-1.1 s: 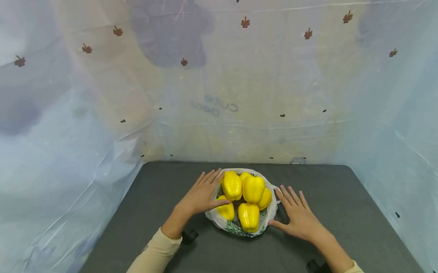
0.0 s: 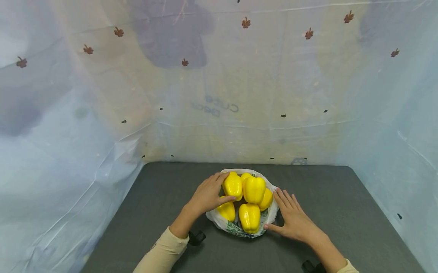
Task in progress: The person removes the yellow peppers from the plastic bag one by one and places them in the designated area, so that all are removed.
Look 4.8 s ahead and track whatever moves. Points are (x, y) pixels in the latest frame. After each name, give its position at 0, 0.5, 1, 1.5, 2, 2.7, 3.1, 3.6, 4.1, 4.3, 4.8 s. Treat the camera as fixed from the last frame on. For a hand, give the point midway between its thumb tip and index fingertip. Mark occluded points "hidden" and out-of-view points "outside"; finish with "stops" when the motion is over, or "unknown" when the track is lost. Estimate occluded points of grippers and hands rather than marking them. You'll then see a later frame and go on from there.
yellow bell pepper: (233, 187) (233, 187) (229, 184) (222, 181) (216, 178) (203, 178) (199, 180) (200, 181) stops
left hand: (230, 187) (230, 186) (225, 184) (218, 181) (211, 178) (198, 178) (194, 180) unknown

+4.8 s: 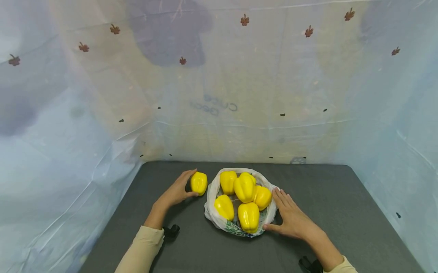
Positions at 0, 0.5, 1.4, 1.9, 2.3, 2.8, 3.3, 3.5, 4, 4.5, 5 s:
yellow bell pepper: (245, 187) (245, 187) (245, 187) (245, 187) (245, 187) (245, 187) (245, 187) (245, 187) (241, 185) (232, 181) (223, 177)

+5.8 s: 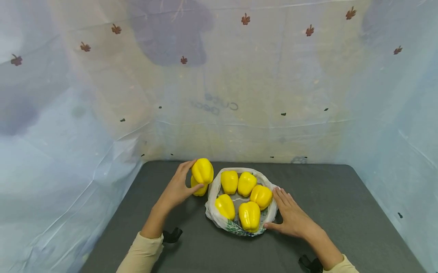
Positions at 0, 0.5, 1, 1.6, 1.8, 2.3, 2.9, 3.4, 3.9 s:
yellow bell pepper: (203, 171) (192, 171) (183, 173) (180, 177) (180, 179) (181, 182) stops
left hand: (196, 174) (185, 174) (176, 175) (172, 179) (173, 180) (174, 182) (175, 183) (175, 182) (180, 181)

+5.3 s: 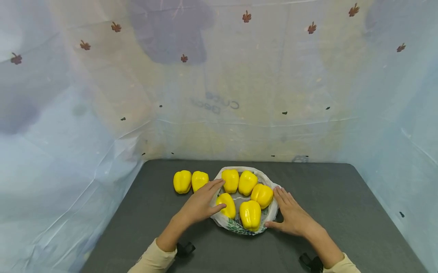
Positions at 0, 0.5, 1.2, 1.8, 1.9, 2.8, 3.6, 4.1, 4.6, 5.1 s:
yellow bell pepper: (250, 215) (250, 215) (250, 215) (251, 216) (251, 216) (251, 215) (249, 209) (240, 201) (224, 193) (208, 188)
left hand: (222, 195) (236, 204) (246, 212) (248, 216) (248, 216) (247, 215) (244, 211) (235, 202) (219, 194) (202, 191)

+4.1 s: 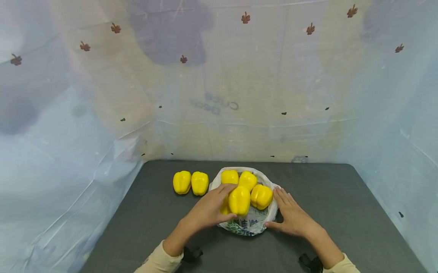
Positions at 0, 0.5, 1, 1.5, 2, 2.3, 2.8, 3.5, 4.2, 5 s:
yellow bell pepper: (240, 201) (223, 193) (207, 189) (193, 186) (179, 182) (171, 181) (162, 179) (162, 182) stops
left hand: (234, 202) (218, 195) (201, 191) (186, 188) (172, 184) (164, 182) (156, 181) stops

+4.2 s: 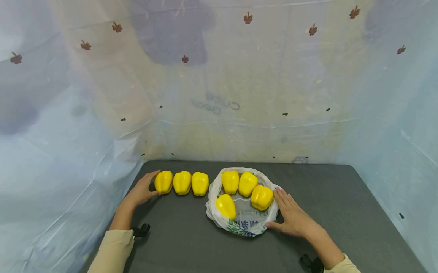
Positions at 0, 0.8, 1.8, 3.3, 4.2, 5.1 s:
left hand: (156, 183) (157, 183) (168, 180) (217, 198) (225, 204) (226, 209)

